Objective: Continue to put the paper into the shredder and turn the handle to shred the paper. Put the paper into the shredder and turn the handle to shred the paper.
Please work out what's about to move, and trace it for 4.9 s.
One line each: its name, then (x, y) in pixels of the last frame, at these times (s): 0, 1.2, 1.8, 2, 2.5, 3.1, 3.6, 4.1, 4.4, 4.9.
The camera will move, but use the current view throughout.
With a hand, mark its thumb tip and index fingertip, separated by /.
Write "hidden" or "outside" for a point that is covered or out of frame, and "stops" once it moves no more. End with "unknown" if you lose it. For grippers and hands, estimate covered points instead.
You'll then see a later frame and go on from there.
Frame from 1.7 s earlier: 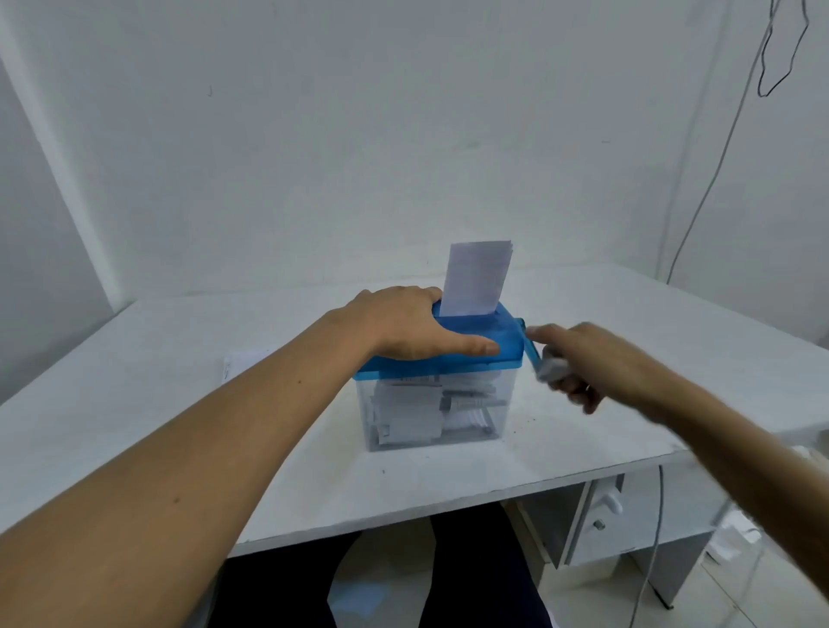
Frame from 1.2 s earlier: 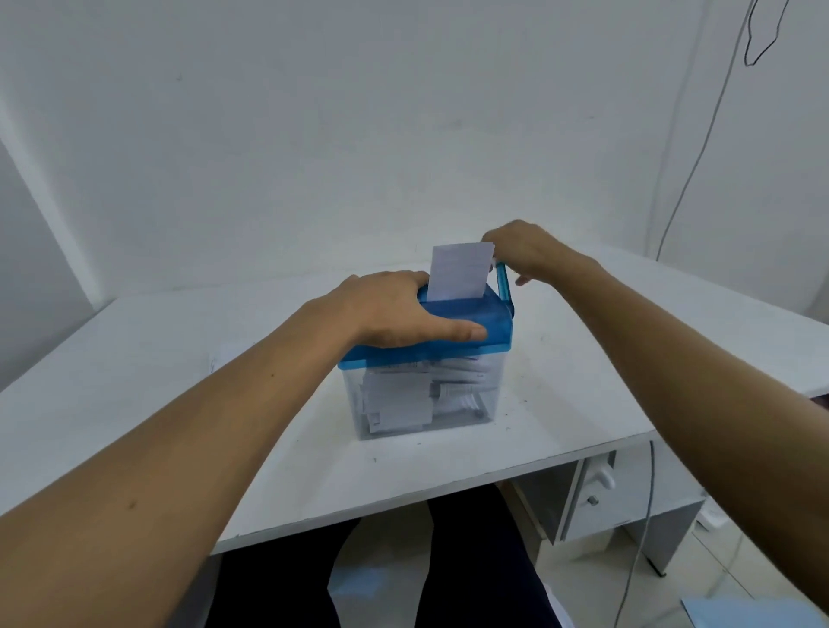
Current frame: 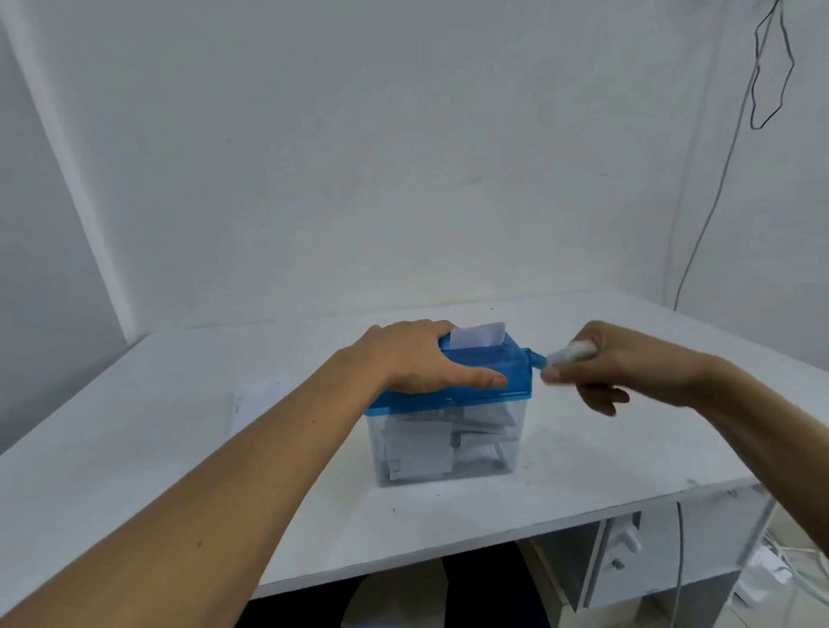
blue shredder crank handle with white grip: (552, 359) (559, 352) (533, 372) (540, 373) hidden hidden hidden hidden hidden hidden
white paper strip: (255, 404) (255, 404) (255, 404) (255, 404) (255, 404) (235, 436) (239, 418) (224, 368) (205, 262) (401, 301)
left hand: (504, 376)/(465, 350) (506, 374)/(477, 332) (508, 375)/(481, 333) (511, 344)/(475, 324) (305, 251)/(319, 275) (231, 437)/(235, 419) (224, 437)/(231, 416) (231, 368)/(244, 404) (246, 285)/(254, 315) (410, 316)/(407, 309)
right hand: (540, 372)/(569, 398) (544, 328)/(560, 380) (520, 367)/(509, 378) (516, 321)/(515, 327) (332, 270)/(328, 276) (237, 446)/(284, 422) (277, 429)/(300, 389) (260, 388)/(253, 372) (271, 310)/(263, 319) (426, 308)/(442, 320)

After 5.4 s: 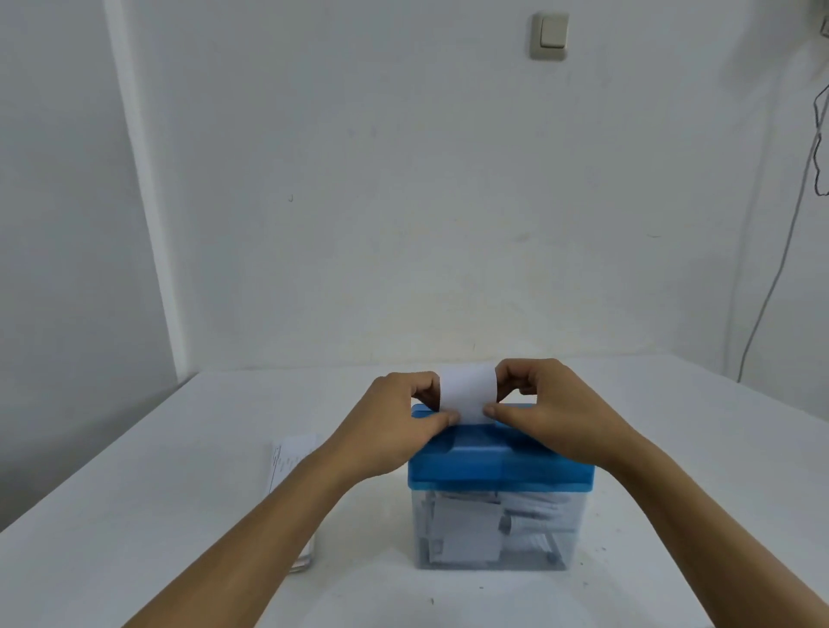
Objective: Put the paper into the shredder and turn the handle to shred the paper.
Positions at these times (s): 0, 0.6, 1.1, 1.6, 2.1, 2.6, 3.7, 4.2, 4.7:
blue shredder crank handle with white grip: hidden hidden hidden (592, 502) (595, 440) hidden hidden (622, 481) (599, 447)
white paper strip: (468, 394) (467, 398) (470, 403) (476, 406) (476, 401) (479, 401) (482, 386) stops
left hand: (454, 408)/(458, 400) (454, 408)/(447, 402) (452, 405)/(447, 408) (451, 410)/(452, 409) (469, 412)/(463, 406) (512, 435)/(469, 393) stops
right hand: (485, 407)/(478, 397) (483, 409)/(489, 410) (582, 485)/(557, 427) (580, 512)/(576, 489) (590, 453)/(635, 454) (546, 401)/(551, 433) (563, 424)/(564, 442) (618, 505)/(649, 510) (569, 409)/(568, 424)

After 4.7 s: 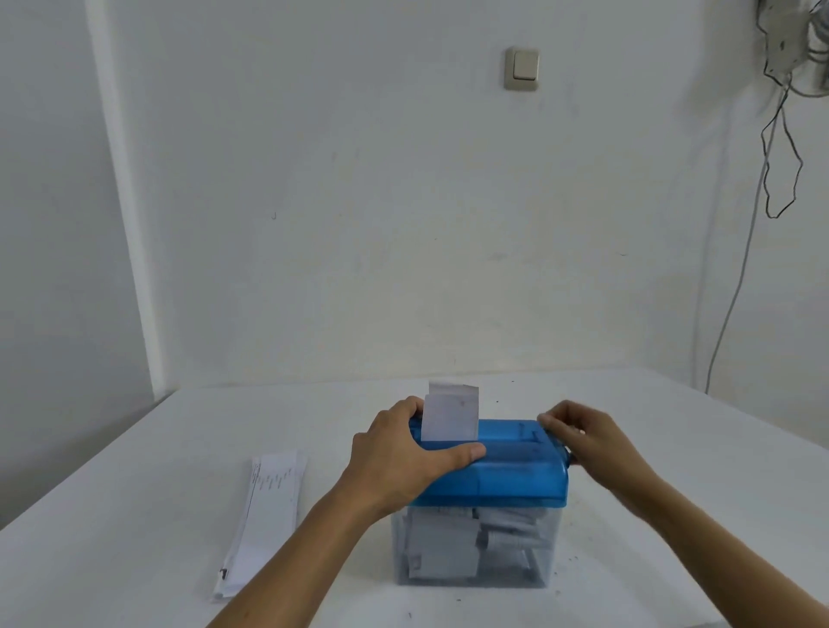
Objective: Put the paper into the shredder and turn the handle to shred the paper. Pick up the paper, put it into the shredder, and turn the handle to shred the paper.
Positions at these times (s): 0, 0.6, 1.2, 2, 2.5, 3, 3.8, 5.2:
blue shredder crank handle with white grip: (570, 458) (591, 480) (571, 479) (552, 409) (550, 414) (548, 419) (548, 419) hidden
paper strip with short printed lines: (268, 518) (268, 518) (268, 518) (268, 518) (268, 518) (268, 518) (272, 509) (437, 375)
left hand: (486, 450)/(441, 411) (485, 450)/(441, 421) (492, 459)/(446, 423) (491, 457)/(447, 424) (362, 373)/(384, 381) (223, 492)/(239, 477) (240, 519)/(260, 487) (428, 386)/(428, 391)
right hand: (542, 421)/(541, 436) (587, 487)/(609, 508) (550, 447)/(540, 461) (551, 392)/(553, 397) (412, 363)/(406, 351) (254, 497)/(298, 464) (281, 512)/(311, 472) (454, 382)/(457, 389)

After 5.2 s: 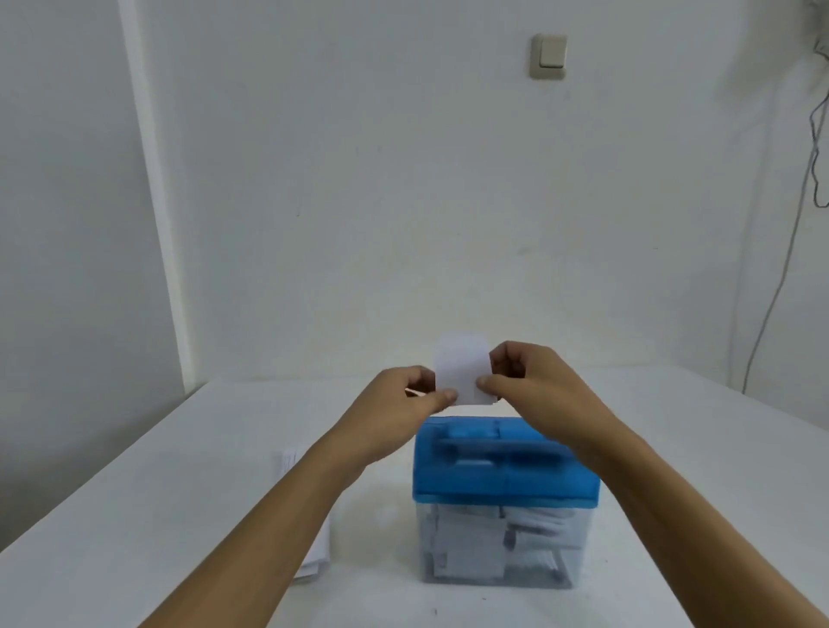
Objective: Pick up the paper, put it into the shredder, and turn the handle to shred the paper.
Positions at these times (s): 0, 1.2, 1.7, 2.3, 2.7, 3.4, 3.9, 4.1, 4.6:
blue shredder crank handle with white grip: hidden (579, 430) (594, 467) (621, 432) (580, 431) (625, 431) (603, 472) (610, 534) (601, 403)
paper strip with short printed lines: (464, 370) (480, 415) (484, 417) (479, 422) (475, 401) stops
left hand: (453, 382)/(453, 387) (456, 414)/(451, 423) (484, 425)/(462, 411) (512, 452)/(470, 406) (517, 457)/(468, 403) (518, 461)/(464, 407) stops
right hand: (480, 378)/(483, 385) (610, 454)/(568, 421) (561, 506)/(546, 475) (608, 439)/(638, 457) (571, 430)/(585, 450) (615, 441)/(633, 452) (585, 469)/(570, 489) (603, 516)/(615, 543) (593, 394)/(597, 397)

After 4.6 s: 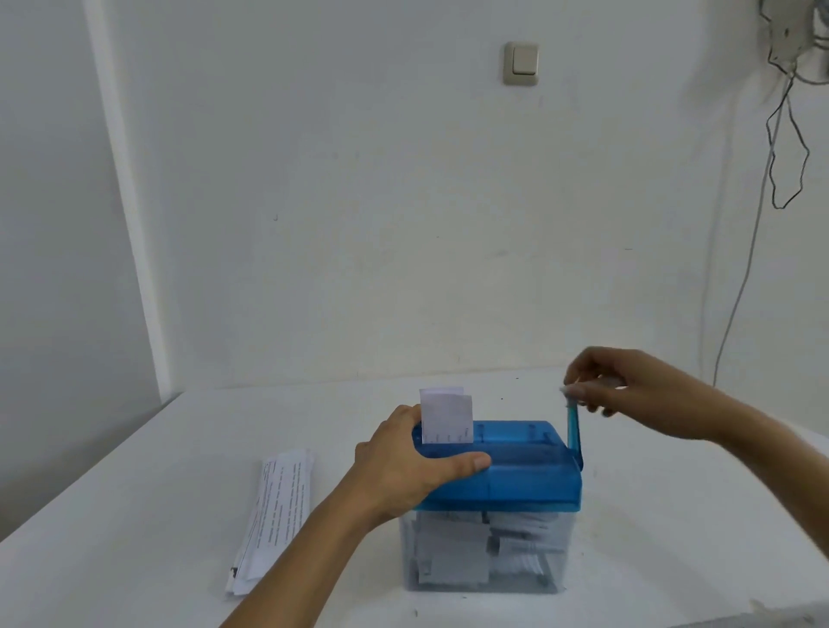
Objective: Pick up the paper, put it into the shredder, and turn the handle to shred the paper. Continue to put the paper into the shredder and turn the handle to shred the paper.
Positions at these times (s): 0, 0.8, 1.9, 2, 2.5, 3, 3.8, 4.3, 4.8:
blue shredder crank handle with white grip: (573, 400) (604, 474) (569, 429) (558, 403) (538, 411) stops
paper strip with long printed lines: (278, 514) (278, 514) (278, 514) (278, 514) (278, 514) (278, 514) (282, 494) (265, 490) (273, 477)
left hand: (494, 460)/(441, 411) (499, 487)/(456, 421) (471, 471)/(437, 415) (471, 472)/(438, 416) (407, 391)/(404, 384) (230, 474)/(240, 452) (244, 520)/(266, 489) (263, 504)/(260, 513) (251, 500)/(241, 503)
right hand: (565, 392)/(569, 395) (598, 488)/(628, 501) (566, 452)/(571, 465) (542, 408)/(560, 428) (452, 360)/(449, 352) (254, 465)/(264, 443) (280, 519)/(312, 475) (293, 492)/(305, 482) (310, 480)/(308, 480)

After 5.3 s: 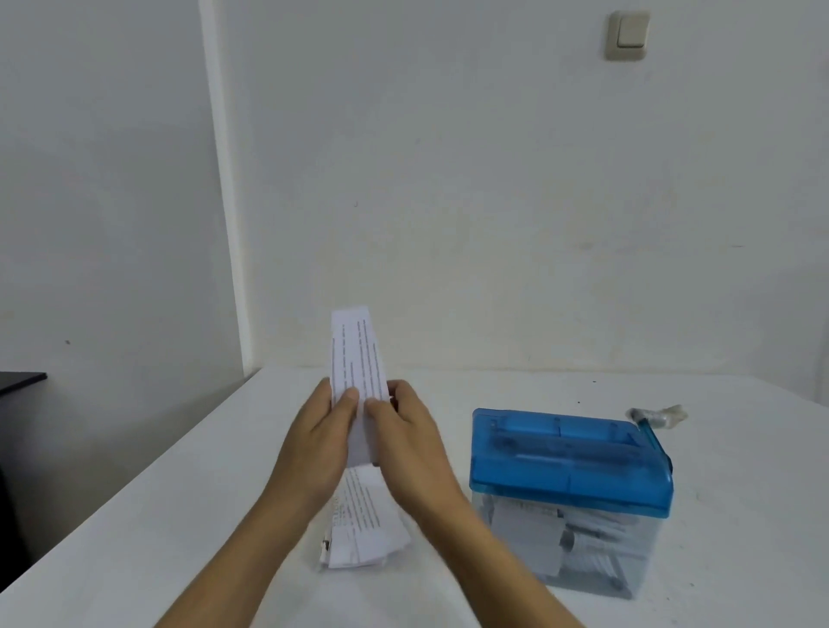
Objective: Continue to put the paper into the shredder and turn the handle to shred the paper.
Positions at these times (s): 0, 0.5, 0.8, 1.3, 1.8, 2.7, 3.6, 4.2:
blue shredder crank handle with white grip: (645, 420) (645, 420) (645, 420) (645, 420) (660, 465) (688, 413) (701, 530) (662, 462)
paper strip with long printed lines: (358, 382) (534, 361) (544, 402) (539, 409) (538, 411) (543, 413) (542, 388) (542, 388)
left hand: (351, 383)/(366, 369) (519, 355)/(519, 343) (519, 411)/(525, 401) (518, 414)/(516, 409) (516, 415)/(509, 407) (574, 440)/(528, 397) (575, 440)/(526, 401) (570, 437)/(526, 420)
right hand: (374, 392)/(362, 390) (541, 366)/(547, 371) (549, 411)/(559, 414) (678, 405)/(630, 388) (633, 503)/(602, 450) (658, 416)/(675, 401) (700, 555)/(721, 556) (642, 450)/(635, 465)

